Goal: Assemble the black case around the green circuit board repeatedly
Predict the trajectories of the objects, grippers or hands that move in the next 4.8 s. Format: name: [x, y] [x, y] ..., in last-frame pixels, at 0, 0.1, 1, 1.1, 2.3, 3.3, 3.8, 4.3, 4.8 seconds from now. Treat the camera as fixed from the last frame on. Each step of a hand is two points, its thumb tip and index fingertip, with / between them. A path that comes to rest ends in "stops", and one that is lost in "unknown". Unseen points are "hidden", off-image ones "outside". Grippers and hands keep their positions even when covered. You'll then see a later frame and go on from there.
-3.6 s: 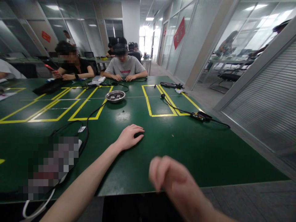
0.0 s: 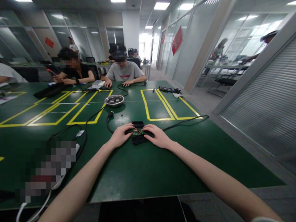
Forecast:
left hand: [131, 133]/[135, 128] [131, 135]/[135, 127] [132, 132]/[133, 129] [130, 132]/[132, 130] [129, 132]/[130, 132] [132, 139]/[131, 139] [130, 136]/[129, 138] [130, 132]/[130, 134] [133, 130]/[133, 129]
right hand: [144, 136]/[141, 131] [144, 136]/[141, 131] [143, 136]/[140, 127] [144, 135]/[141, 127] [150, 129]/[148, 129] [149, 137]/[147, 138] [147, 137]/[146, 137] [146, 134]/[146, 136] [145, 129]/[143, 127]

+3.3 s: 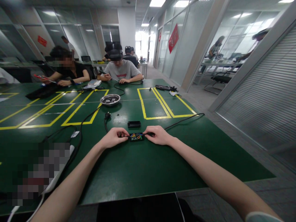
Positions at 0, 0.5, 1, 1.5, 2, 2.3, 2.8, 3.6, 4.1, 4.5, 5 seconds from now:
black plastic case top half: [134, 124] [134, 124] [134, 124] [136, 127] [135, 128] [135, 129] [135, 129] [135, 133] [137, 134] stops
left hand: [128, 138]/[128, 139] [127, 135]/[126, 138] [126, 131]/[127, 133] [129, 129]/[130, 129] [129, 131]/[129, 126] [129, 130]/[129, 126] [129, 130]/[129, 126] [132, 133]/[131, 133] [135, 139]/[131, 136] [136, 137]/[132, 136] [136, 136]/[136, 132]
right hand: [146, 136]/[144, 137] [144, 136]/[143, 136] [143, 133]/[142, 135] [142, 128]/[140, 126] [141, 129]/[139, 124] [141, 127]/[138, 125] [141, 127]/[139, 125] [141, 134]/[139, 133] [141, 140]/[139, 132] [139, 139]/[139, 134] [138, 136]/[137, 132]

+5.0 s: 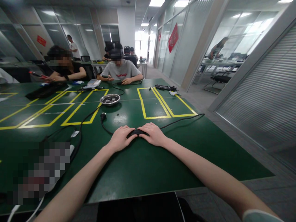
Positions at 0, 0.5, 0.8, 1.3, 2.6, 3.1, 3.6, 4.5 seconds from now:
black plastic case bottom half: [137, 134] [142, 137] [140, 136] [140, 136] [173, 113] [179, 113] [181, 118] [177, 114]
black plastic case top half: [137, 131] [142, 133] [140, 133] [140, 133] [174, 111] [180, 111] [183, 110] [178, 109]
left hand: [136, 135]/[136, 132] [137, 137]/[140, 131] [137, 136]/[139, 131] [138, 139]/[138, 132] [134, 136]/[137, 134] [137, 140]/[139, 136] [137, 141]/[138, 137] [137, 141]/[138, 139]
right hand: [138, 135]/[137, 131] [143, 126]/[140, 129] [139, 135]/[137, 129] [141, 139]/[138, 133] [173, 110]/[174, 109] [177, 113]/[181, 110] [188, 109]/[185, 111] [180, 113]/[181, 109]

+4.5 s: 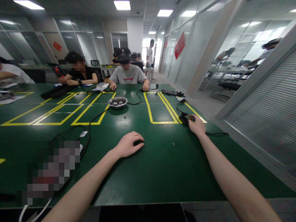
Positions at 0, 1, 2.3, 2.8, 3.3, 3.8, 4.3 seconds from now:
green circuit board with black power cords: [190, 118] [142, 140] [141, 138] [140, 137] stops
black plastic case bottom half: [184, 120] [143, 151] [142, 145] stops
black plastic case top half: [185, 115] [136, 141] [140, 131] [139, 130] [135, 130] [140, 128] [139, 128]
left hand: [143, 145]/[144, 143] [142, 149]/[142, 138] [140, 143]/[141, 136] [140, 142]/[142, 133] [135, 137]/[137, 130] [141, 144]/[142, 132] [138, 141]/[140, 129]
right hand: [187, 119]/[188, 115] [145, 144]/[139, 138] [150, 138]/[148, 139] [149, 137]/[145, 136] stops

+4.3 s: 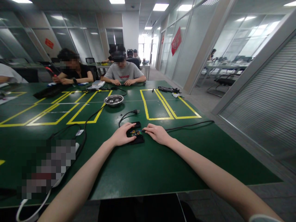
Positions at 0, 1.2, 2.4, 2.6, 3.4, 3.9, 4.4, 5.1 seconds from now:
left hand: [135, 137]/[137, 126] [131, 142]/[131, 125] [128, 128]/[128, 130] [128, 129]/[128, 131] [129, 134]/[128, 136] [130, 134]/[129, 136] [130, 134]/[128, 138] [130, 128]/[131, 129]
right hand: [145, 132]/[141, 131] [145, 131]/[142, 130] [145, 128]/[143, 127] [145, 129]/[142, 128] [146, 132]/[143, 132] [146, 134]/[145, 134] [146, 134]/[146, 136] [144, 128]/[142, 128]

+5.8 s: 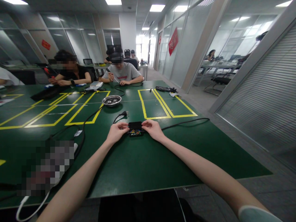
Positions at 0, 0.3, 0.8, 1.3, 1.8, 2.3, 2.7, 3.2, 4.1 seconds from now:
black plastic case top half: [135, 125] [135, 126] [135, 126] [135, 128] [136, 132] [136, 132] [137, 131] [138, 131] [137, 134]
left hand: [129, 129]/[129, 126] [129, 129]/[128, 126] [129, 129]/[128, 127] [125, 129]/[128, 129] [126, 130]/[129, 131] [133, 136]/[133, 132] [135, 136]/[135, 132] [140, 139]/[140, 126] [139, 137]/[135, 134]
right hand: [142, 127]/[142, 126] [141, 128]/[141, 125] [141, 128]/[142, 126] [146, 127]/[141, 124] [143, 126]/[140, 125] [139, 136]/[139, 131] [140, 137]/[142, 132] [138, 131]/[138, 130] [140, 135]/[139, 130]

